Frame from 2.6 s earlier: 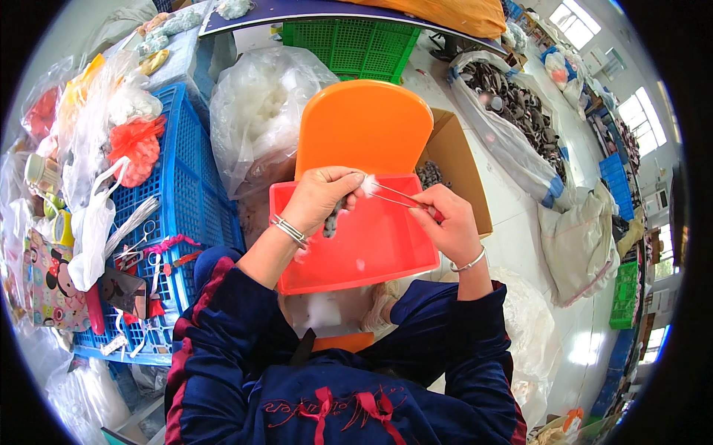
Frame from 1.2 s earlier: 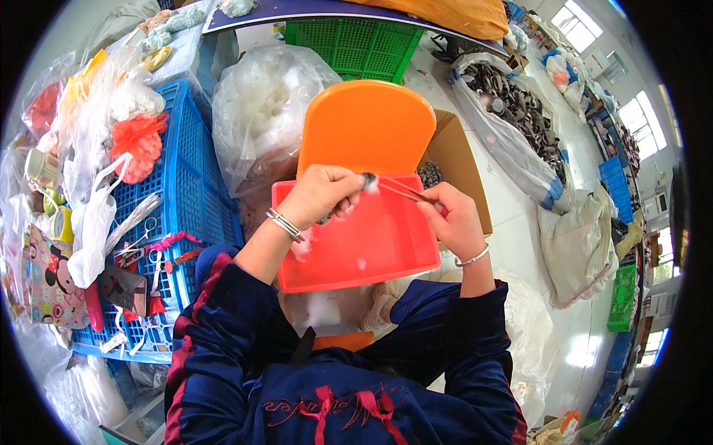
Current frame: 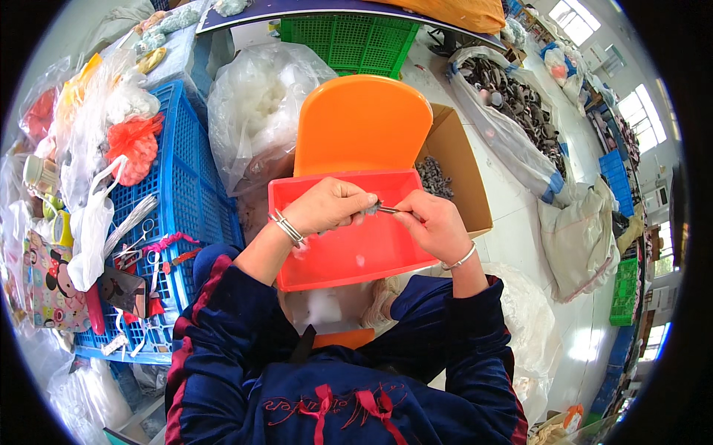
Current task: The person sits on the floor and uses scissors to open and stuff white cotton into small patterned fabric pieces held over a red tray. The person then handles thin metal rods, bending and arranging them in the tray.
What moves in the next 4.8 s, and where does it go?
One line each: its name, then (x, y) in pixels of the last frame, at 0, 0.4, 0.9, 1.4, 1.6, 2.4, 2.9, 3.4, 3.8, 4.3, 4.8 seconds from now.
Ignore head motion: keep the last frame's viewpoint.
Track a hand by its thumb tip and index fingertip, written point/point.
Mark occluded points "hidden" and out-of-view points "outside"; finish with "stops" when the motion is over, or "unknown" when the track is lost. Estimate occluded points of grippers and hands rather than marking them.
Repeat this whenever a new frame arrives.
grey patterned fabric piece: (365, 209) (365, 200) (348, 227) (371, 180) (356, 175) (361, 170) (373, 172) (451, 149) hidden hidden hidden
red-handled long metal pliers: (391, 210) (404, 206) (387, 199) (417, 176) (410, 174) (413, 173) (426, 172) (493, 163) (457, 173) (442, 162) (444, 160)
left hand: (374, 201)/(364, 220) (367, 196)/(356, 214) (371, 198)/(375, 220) (351, 164)/(357, 169) (367, 175)/(373, 175) (363, 169)/(366, 170) (343, 151)/(343, 158) (342, 155)/(350, 158) (329, 191)/(324, 184) (306, 219)/(309, 207) (355, 263)/(355, 255)
right hand: (399, 217)/(402, 213) (412, 212)/(415, 209) (378, 214)/(381, 201) (403, 185)/(398, 193) (400, 184)/(394, 190) (394, 189)/(392, 185) (408, 185)/(410, 188) (473, 168)/(474, 170) (449, 184)/(449, 190) (436, 171)/(434, 177) (437, 169)/(435, 175)

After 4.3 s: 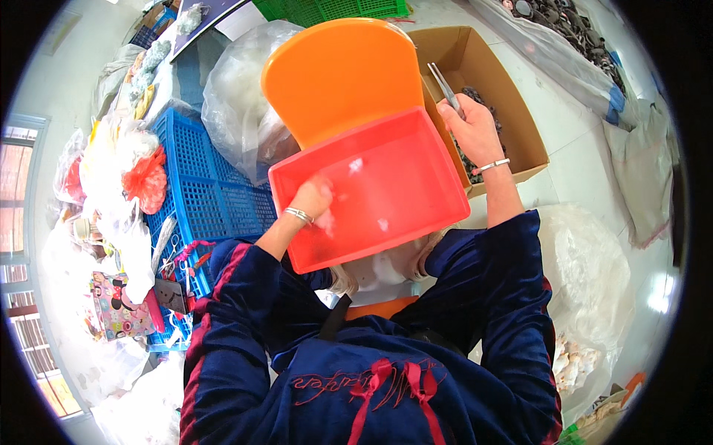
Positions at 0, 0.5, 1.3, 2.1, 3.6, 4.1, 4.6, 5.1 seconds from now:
red-handled long metal pliers: (449, 95) (452, 92) (422, 106) (388, 145) (379, 134) (381, 144) hidden hidden
thick bundle of silver wires: (163, 241) (163, 241) (163, 241) (165, 233) (365, 146) (370, 147) (351, 140) (347, 154)
left hand: (328, 189)/(330, 176) (385, 228)/(386, 218) (262, 70)/(248, 75) (177, 233)/(174, 219) (391, 158)/(393, 154) (396, 162)/(401, 162) (376, 137)/(374, 158) (357, 139)/(377, 146)
right hand: (442, 108)/(446, 114) (444, 105)/(448, 112) (417, 120)/(423, 126) (391, 156)/(399, 158) (358, 157)/(366, 153) (359, 157)/(371, 158) (402, 125)/(408, 129) (393, 138)/(401, 149)

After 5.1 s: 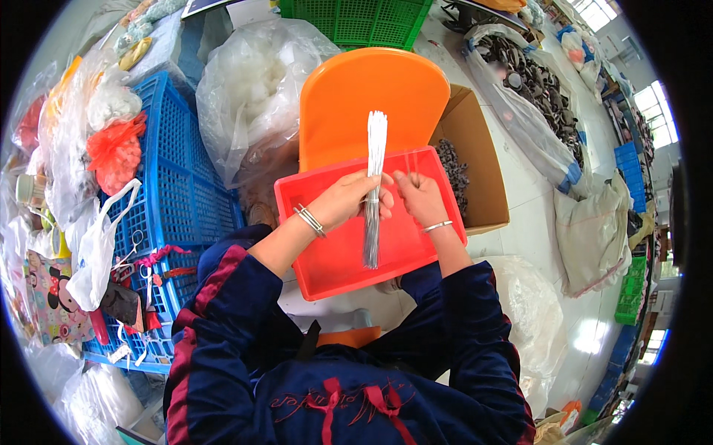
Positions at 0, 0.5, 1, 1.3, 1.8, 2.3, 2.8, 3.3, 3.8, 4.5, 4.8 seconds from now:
red-handled long metal pliers: hidden hidden hidden (430, 156) (444, 152) (499, 159) (460, 169) (446, 173) (445, 178) (448, 168) (454, 169)
thick bundle of silver wires: (373, 189) (374, 198) (374, 202) (373, 202) (369, 205) (346, 235) (345, 233) (352, 225) stops
small bunch of silver wires: hidden hidden hidden hidden (400, 170) (438, 173) (419, 175) (404, 191) (405, 192) (407, 187) (409, 185)
left hand: (376, 175)/(390, 185) (379, 185)/(390, 199) (382, 193)/(387, 205) (382, 193)/(386, 205) (383, 189)/(383, 209) (363, 224)/(350, 222) (406, 194)/(407, 199) (392, 209)/(394, 210) (392, 209)/(392, 211) (386, 198)/(395, 210) (385, 196)/(390, 208)
right hand: (396, 179)/(398, 190) (392, 178)/(391, 179) (404, 165)/(402, 167) (408, 158)/(408, 169) (420, 151)/(422, 162) (491, 141)/(489, 149) (441, 147)/(438, 152) (422, 165)/(414, 175) (421, 178)/(411, 180) (427, 163)/(411, 178) (441, 161)/(416, 175)

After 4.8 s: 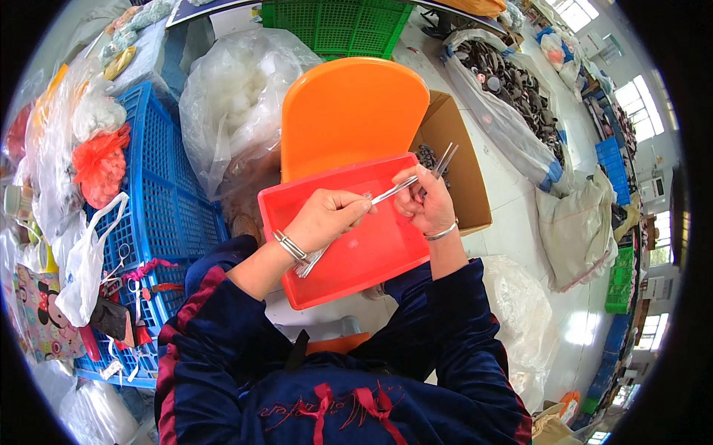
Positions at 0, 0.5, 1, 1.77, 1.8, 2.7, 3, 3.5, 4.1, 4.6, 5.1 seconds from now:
red-handled long metal pliers: (435, 175) (422, 179) (423, 174) (424, 171) (423, 171) hidden hidden hidden hidden (417, 177) (419, 178)
small bunch of silver wires: (391, 191) (376, 191) (376, 189) (377, 189) (376, 189) (343, 207) (367, 235) (373, 234) (372, 216) (378, 195) (381, 199)
left hand: (367, 204)/(373, 215) (360, 199)/(365, 211) (357, 206)/(362, 218) (358, 209)/(363, 221) (357, 209)/(362, 221) (361, 187)/(370, 193) (371, 197)/(376, 190) (367, 197)/(378, 196) (370, 193)/(380, 213) (377, 199)/(366, 224) (377, 200)/(367, 229)
right hand: (422, 167)/(398, 182) (399, 174)/(387, 179) (399, 168)/(391, 175) (398, 166)/(391, 173) (398, 166)/(391, 173) (385, 175)/(382, 192) (368, 182)/(363, 210) (367, 187)/(363, 211) (382, 167)/(382, 188) (406, 159)/(374, 161) (398, 170)/(380, 182)

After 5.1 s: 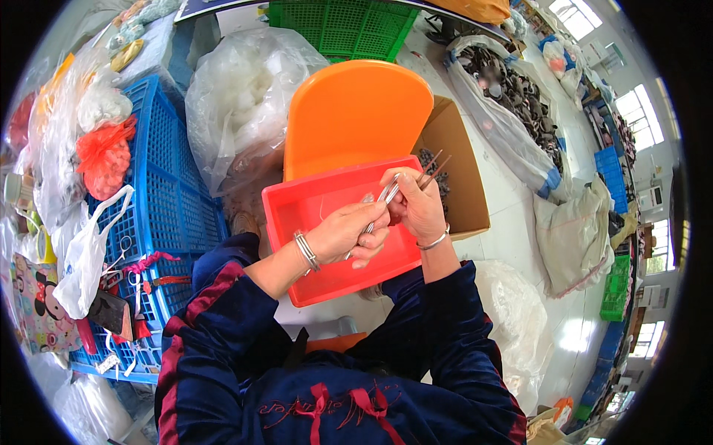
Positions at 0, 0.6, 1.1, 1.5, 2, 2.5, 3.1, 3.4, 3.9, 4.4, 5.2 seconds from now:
red-handled long metal pliers: (422, 180) (421, 179) (411, 175) (388, 184) (381, 190) (375, 197) (413, 183) (429, 178) (399, 187) (413, 173) (425, 188)
thick bundle of silver wires: (339, 234) (342, 234) (339, 236) (333, 236) (336, 234) (338, 235) (338, 232) (349, 221) (352, 203) (364, 187) (364, 187)
small bunch of silver wires: (384, 199) (386, 199) (382, 190) (376, 177) (370, 174) (378, 174) (375, 259) (375, 259) (375, 259) (382, 254) (382, 211)
left hand: (381, 200)/(371, 228) (383, 196)/(371, 227) (377, 202)/(379, 220) (373, 190)/(381, 203) (369, 188)/(371, 199) (370, 190)/(372, 207) (351, 228)/(338, 218) (343, 229)/(335, 220) (352, 211)/(343, 208) (376, 261)/(369, 252) (366, 229)/(365, 232)
right hand: (402, 171)/(384, 183) (401, 169)/(389, 186) (414, 155)/(394, 166) (393, 169)/(382, 175) (383, 179)/(372, 186) (378, 183)/(369, 189) (418, 166)/(411, 176) (425, 161)/(419, 169) (378, 187)/(376, 182) (397, 174)/(394, 179) (408, 188)/(405, 192)

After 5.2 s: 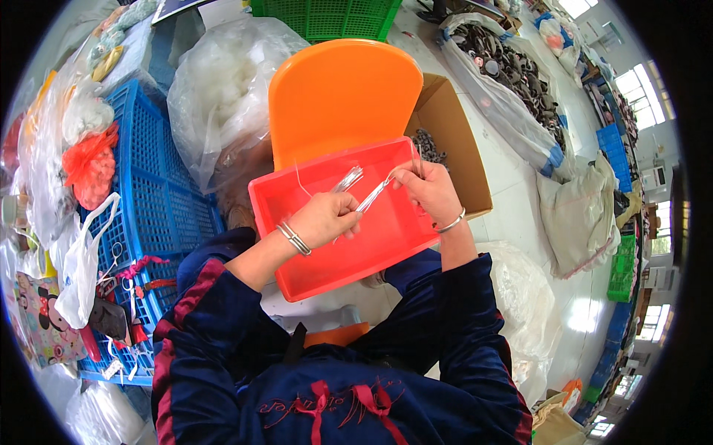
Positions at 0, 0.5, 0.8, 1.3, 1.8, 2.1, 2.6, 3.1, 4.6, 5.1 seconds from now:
red-handled long metal pliers: (419, 170) (415, 168) (403, 168) (385, 170) (371, 189) (372, 193) (372, 195) (371, 198) (422, 155) (387, 177)
small bunch of silver wires: (372, 197) (376, 189) (370, 178) (319, 239) (319, 239) (319, 239) (319, 239) (319, 239) (349, 221) (362, 196)
single bent silver wire: hidden hidden hidden (373, 171) (357, 181) (356, 185) (356, 189) (353, 192) (395, 189) hidden
left hand: (358, 217)/(358, 220) (366, 204)/(365, 198) (368, 173)/(375, 181) (366, 169)/(372, 182) (363, 195)/(368, 203) (362, 199)/(366, 208) (363, 201)/(368, 210) (364, 207)/(366, 216) (342, 226)/(339, 225) (358, 204)/(356, 202)
right hand: (400, 171)/(397, 176) (395, 170)/(391, 175) (389, 168)/(381, 177) (388, 176)/(379, 180) (374, 199)/(373, 196) (375, 202)/(370, 200) (375, 205)/(373, 204) (376, 206)/(377, 207) (410, 163)/(414, 168) (376, 191)/(369, 189)

